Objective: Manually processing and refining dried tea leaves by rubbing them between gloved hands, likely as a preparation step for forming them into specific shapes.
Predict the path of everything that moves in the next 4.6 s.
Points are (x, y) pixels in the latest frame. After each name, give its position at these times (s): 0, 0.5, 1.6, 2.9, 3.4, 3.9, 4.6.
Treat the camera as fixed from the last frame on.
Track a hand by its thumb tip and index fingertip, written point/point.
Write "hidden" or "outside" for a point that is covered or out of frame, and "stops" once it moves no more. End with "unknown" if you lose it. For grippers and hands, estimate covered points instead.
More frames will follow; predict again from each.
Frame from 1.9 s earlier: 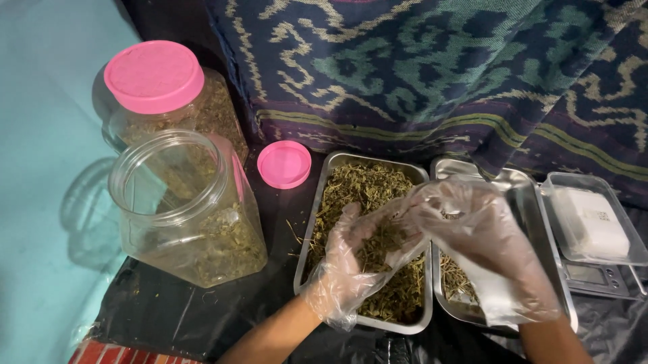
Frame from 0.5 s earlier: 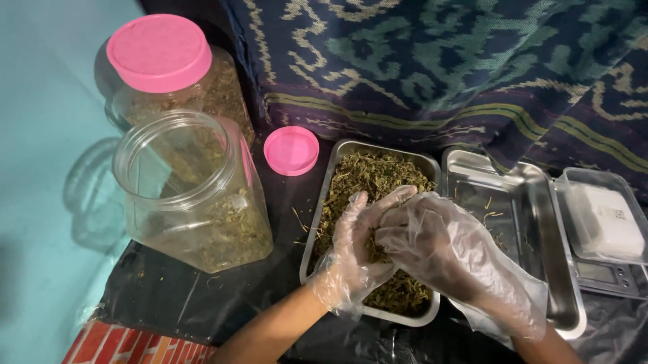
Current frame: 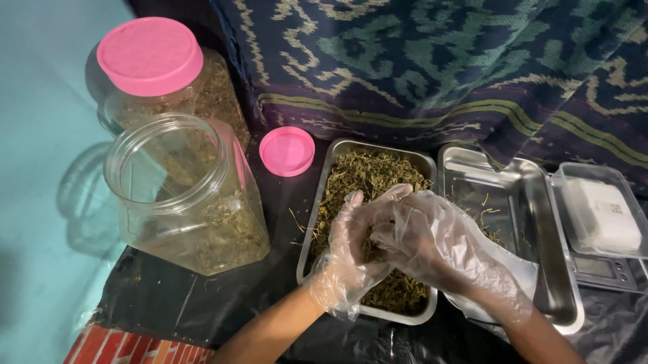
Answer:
handful of dried tea leaves: (371, 246) (380, 236) (374, 240) (372, 248) (374, 246) (375, 247) (378, 237)
left hand: (399, 196)/(375, 217) (358, 191)/(411, 185) (358, 193)/(411, 185) (400, 199)/(433, 195) (379, 220)/(394, 204) (364, 199)/(409, 198) (365, 188)/(408, 197)
right hand: (386, 250)/(398, 205) (415, 229)/(409, 212) (399, 250)/(405, 218) (389, 250)/(403, 204) (430, 218)/(395, 218) (418, 212)/(403, 206) (404, 228)/(395, 203)

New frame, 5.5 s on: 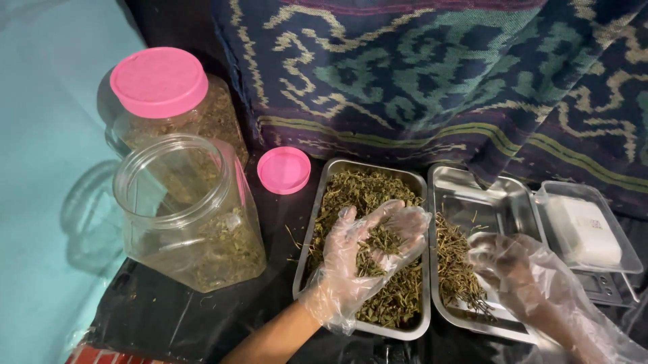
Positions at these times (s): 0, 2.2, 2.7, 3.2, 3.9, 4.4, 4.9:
handful of dried tea leaves: (378, 249) (366, 255) (372, 248) (372, 248) (364, 258) stops
right hand: (505, 256)/(492, 239) (382, 259)/(388, 238) (489, 209)/(474, 207) (509, 241)/(464, 227) (406, 215)/(373, 225) (412, 213)/(387, 215) (404, 226)/(382, 223)

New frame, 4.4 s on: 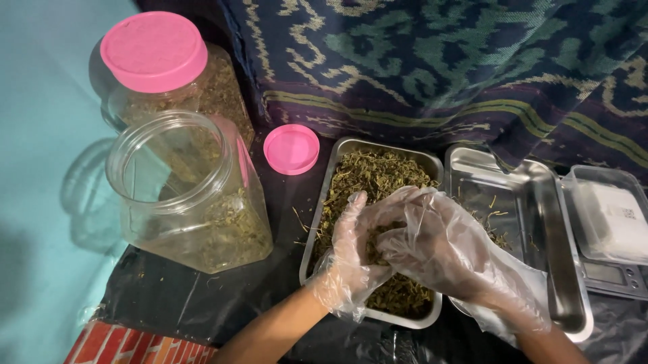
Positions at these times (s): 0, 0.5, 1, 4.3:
right hand: (428, 198)/(401, 200) (418, 212)/(395, 208) (413, 223)/(395, 215) (454, 231)/(465, 197)

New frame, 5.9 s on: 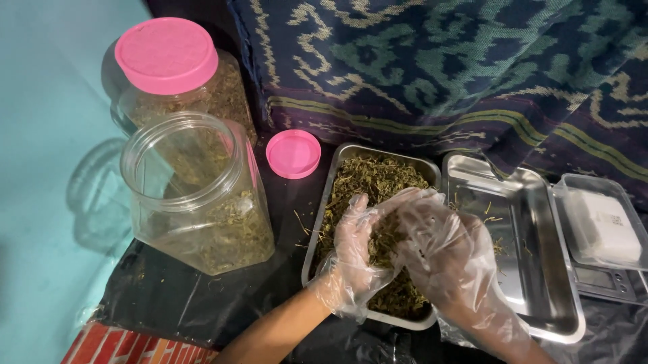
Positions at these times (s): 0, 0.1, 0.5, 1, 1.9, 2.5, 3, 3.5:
left hand: (367, 193)/(419, 192) (366, 192)/(421, 190) (368, 194)/(415, 193) (371, 192)/(416, 190) (366, 190)/(412, 186) (361, 191)/(414, 183) (353, 189)/(410, 180) (361, 192)/(410, 186)
right hand: (433, 222)/(419, 205) (391, 248)/(401, 215) (392, 246)/(398, 213) (434, 229)/(461, 198) (459, 214)/(421, 205) (409, 259)/(413, 232) (454, 236)/(409, 217) (445, 202)/(425, 197)

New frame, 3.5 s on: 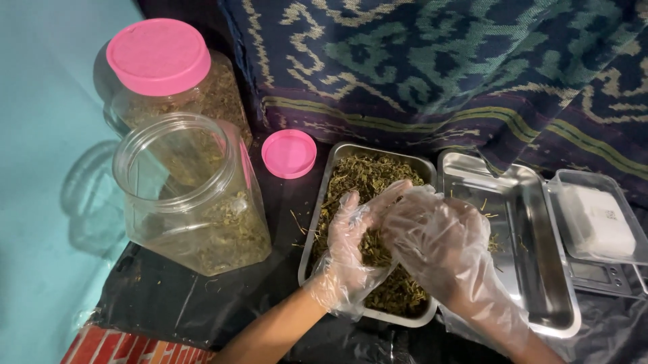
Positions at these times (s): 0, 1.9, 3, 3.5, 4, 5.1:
left hand: (357, 190)/(406, 183) (362, 190)/(412, 183) (361, 197)/(395, 205) (362, 196)/(405, 189) (359, 196)/(397, 199) (343, 187)/(391, 179)
right hand: (442, 198)/(422, 194) (451, 203)/(413, 192) (445, 211)/(430, 215) (429, 232)/(416, 224) (396, 238)/(404, 202) (514, 225)/(497, 214)

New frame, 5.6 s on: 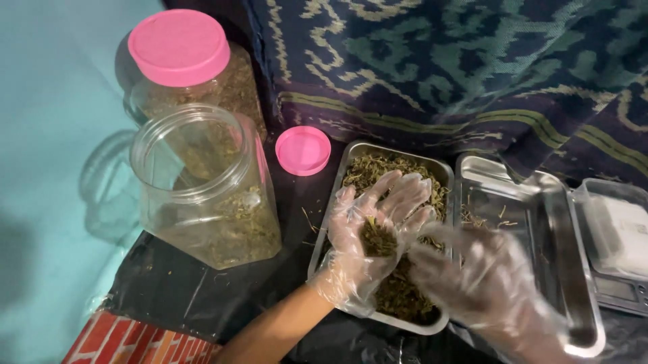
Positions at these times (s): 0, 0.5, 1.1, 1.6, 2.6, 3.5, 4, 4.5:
handful of dried tea leaves: (378, 239) (377, 234) (383, 241) (363, 219) (239, 159) hidden hidden hidden
left hand: (354, 185)/(395, 173) (351, 184)/(396, 171) (358, 187)/(407, 177) (329, 169)/(376, 148) (159, 108)/(203, 35) (210, 106)/(232, 90) (233, 102)/(273, 24) (380, 162)/(423, 147)
right hand: (450, 261)/(456, 239) (401, 280)/(396, 274) (386, 270)/(422, 282) (455, 244)/(461, 212) (439, 216)/(438, 195) (456, 216)/(453, 195) (456, 234)/(457, 216) (406, 238)/(416, 217)

